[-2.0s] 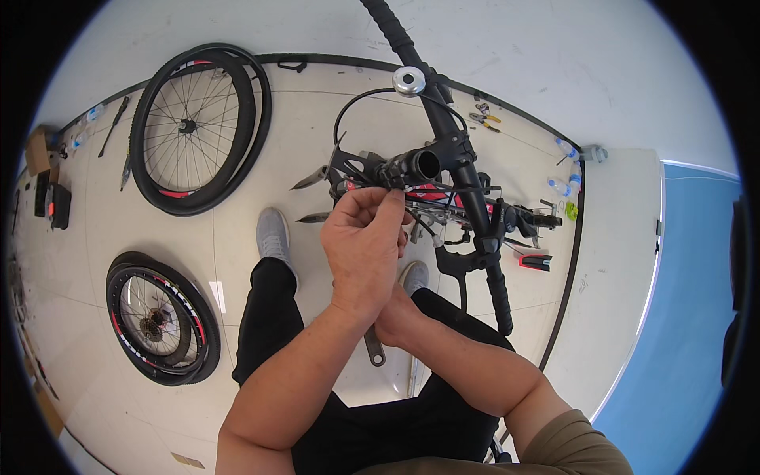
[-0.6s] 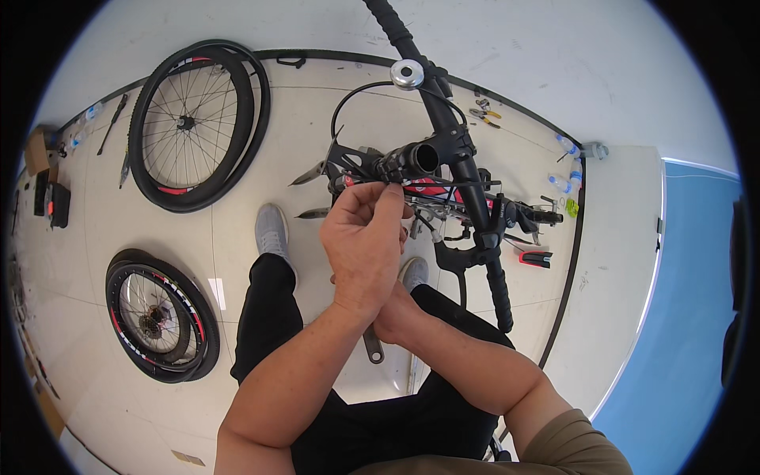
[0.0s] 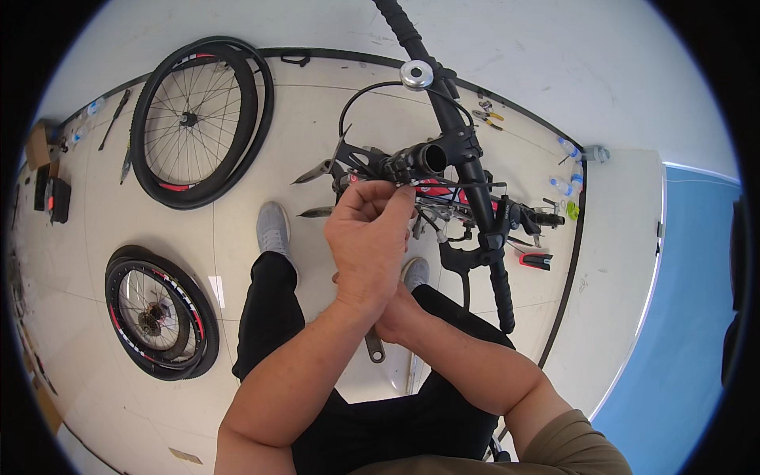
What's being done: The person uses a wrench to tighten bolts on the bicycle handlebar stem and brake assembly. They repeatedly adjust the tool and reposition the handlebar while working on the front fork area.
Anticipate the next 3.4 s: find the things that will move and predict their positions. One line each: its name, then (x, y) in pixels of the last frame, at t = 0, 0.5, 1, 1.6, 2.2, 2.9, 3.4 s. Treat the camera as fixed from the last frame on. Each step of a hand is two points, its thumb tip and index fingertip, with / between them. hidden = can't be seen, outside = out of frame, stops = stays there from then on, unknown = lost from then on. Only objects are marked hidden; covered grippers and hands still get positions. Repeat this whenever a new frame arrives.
adjustable wrench: (373, 340) (374, 339) (374, 341) (371, 290) (437, 235) (443, 223) (435, 218)
black and red bicycle frame with handlebar: (445, 192) (445, 192) (443, 192) (448, 192) (449, 196) (464, 197) (459, 198)
left hand: (406, 187)/(398, 192) (398, 185)/(396, 189) (401, 186)/(398, 190) (369, 180)/(368, 168) (358, 192)/(368, 145) stops
right hand: (349, 270)/(344, 276) (348, 271)/(341, 271) (348, 270)/(341, 271) (360, 254)/(362, 260) (387, 221)/(397, 207) (390, 194)/(407, 188) (394, 186)/(403, 190)

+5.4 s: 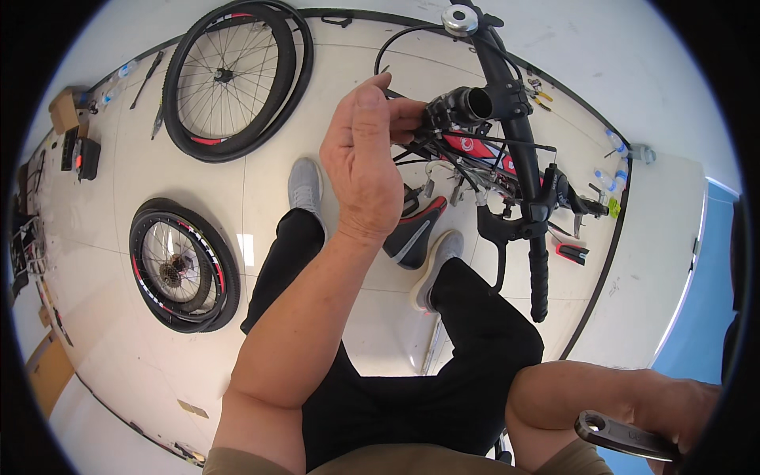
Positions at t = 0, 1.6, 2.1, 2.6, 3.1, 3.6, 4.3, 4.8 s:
adjustable wrench: hidden hidden hidden hidden (456, 253) (435, 228) (444, 184) (433, 219)
left hand: (367, 90)/(393, 80) (361, 90)/(394, 87) (361, 88)/(390, 87) (366, 96)/(384, 86) (408, 129)/(425, 108) (402, 136)/(424, 111) (407, 131)/(427, 112) (408, 132)/(427, 113)

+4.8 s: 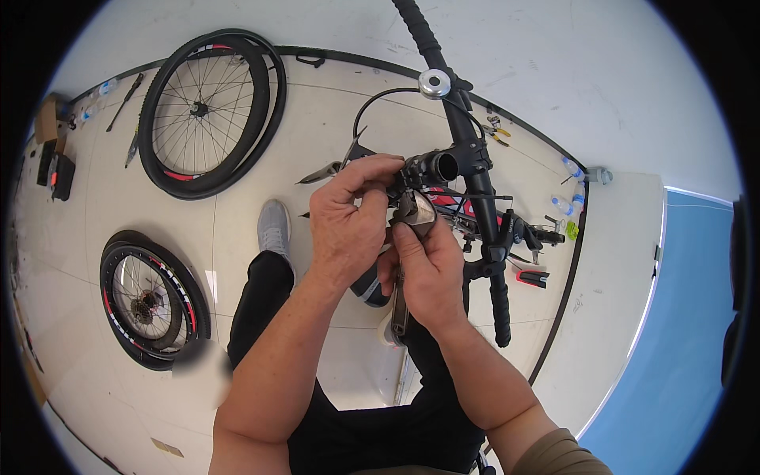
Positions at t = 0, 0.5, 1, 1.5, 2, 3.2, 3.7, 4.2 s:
left hand: (379, 183)/(397, 166) (380, 184)/(397, 164) (382, 189)/(398, 167) (380, 188)/(398, 166) (382, 185)/(400, 163) (399, 190)/(403, 199) stops
right hand: (402, 227)/(397, 217) (402, 225)/(393, 219) (407, 223)/(391, 226) (406, 219)/(391, 232) (427, 216)/(395, 229) (405, 240)/(400, 234) (407, 235)/(404, 231) (400, 236)/(398, 223)

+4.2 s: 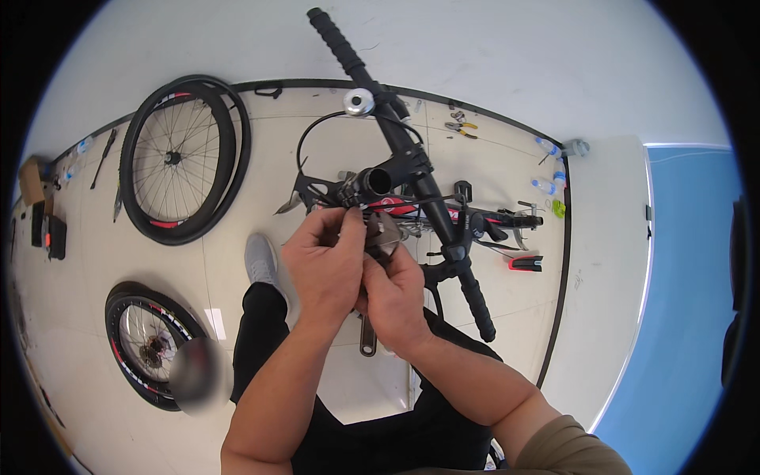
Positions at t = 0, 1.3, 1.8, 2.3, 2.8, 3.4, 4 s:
adjustable wrench: (375, 267) (371, 240) (367, 268) (368, 285) (370, 331) (371, 379) (374, 379)
black and red bicycle frame with handlebar: (410, 210) (418, 206) (419, 206) (419, 206) (414, 207) (432, 207) (432, 207)
left hand: (354, 212)/(355, 218) (328, 212)/(341, 185) (328, 213)/(343, 185) (327, 212)/(341, 186) (318, 208)/(325, 182) (319, 310)/(322, 295) (342, 367)/(342, 351)
right hand: (360, 253)/(357, 241) (360, 249)/(369, 222) (360, 248)/(354, 243) (361, 246)/(352, 249) (355, 312)/(356, 311) (366, 369)/(362, 362) (373, 375)/(368, 372)

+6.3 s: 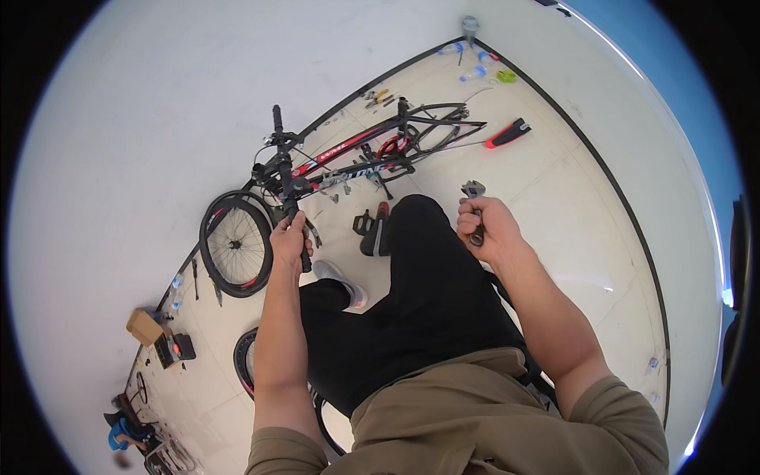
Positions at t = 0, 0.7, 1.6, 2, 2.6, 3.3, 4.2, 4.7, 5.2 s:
adjustable wrench: (475, 214) (473, 212) (472, 205) (472, 211) (477, 208) (476, 208) (483, 221) (502, 197) (529, 147)
black and red bicycle frame with handlebar: (344, 150) (334, 160) (346, 155) (345, 153) (345, 153) (347, 153) (341, 153) (340, 159) (348, 168)
left hand: (304, 212)/(305, 220) (319, 219)/(319, 222) (316, 219)/(316, 226) (313, 219)/(313, 226) (314, 221)/(314, 227) (316, 222)/(316, 228) (292, 218)/(299, 226) (282, 240)/(288, 244) (286, 259)/(293, 266)
right hand: (466, 203)/(468, 204) (464, 203)/(465, 201) (463, 198)/(467, 199) (463, 204)/(466, 204) (468, 203)/(472, 201) (467, 202)/(470, 201) (475, 215)/(477, 214) (494, 192)/(495, 191) (525, 143)/(522, 140)

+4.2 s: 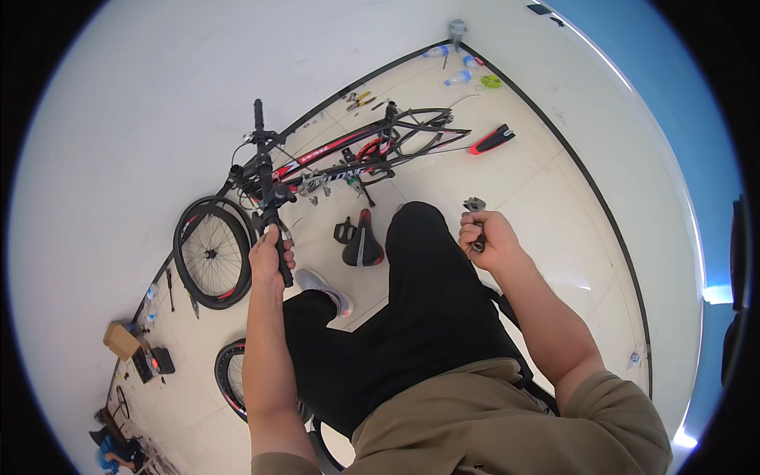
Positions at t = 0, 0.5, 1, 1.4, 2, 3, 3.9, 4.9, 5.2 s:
adjustable wrench: (476, 223) (494, 199) (518, 149) (431, 125) (382, 132) (387, 128) (343, 144) (339, 143) (341, 158)
black and red bicycle frame with handlebar: (324, 153) (324, 157) (332, 167) (328, 172) (331, 181) (337, 174) (332, 182) stops
left hand: (273, 223)/(280, 233) (262, 247)/(268, 252) (267, 268)/(275, 276) (280, 273)/(287, 279) (281, 282)/(292, 289) (279, 270)/(288, 274) (274, 280)/(282, 284) unknown
right hand: (468, 217)/(470, 217) (487, 194)/(488, 193) (513, 144)/(510, 141) (420, 131)/(432, 133) (386, 143)/(380, 144) (383, 142)/(378, 142) (357, 149)/(354, 154) (354, 150)/(352, 155) (359, 157)/(355, 161)

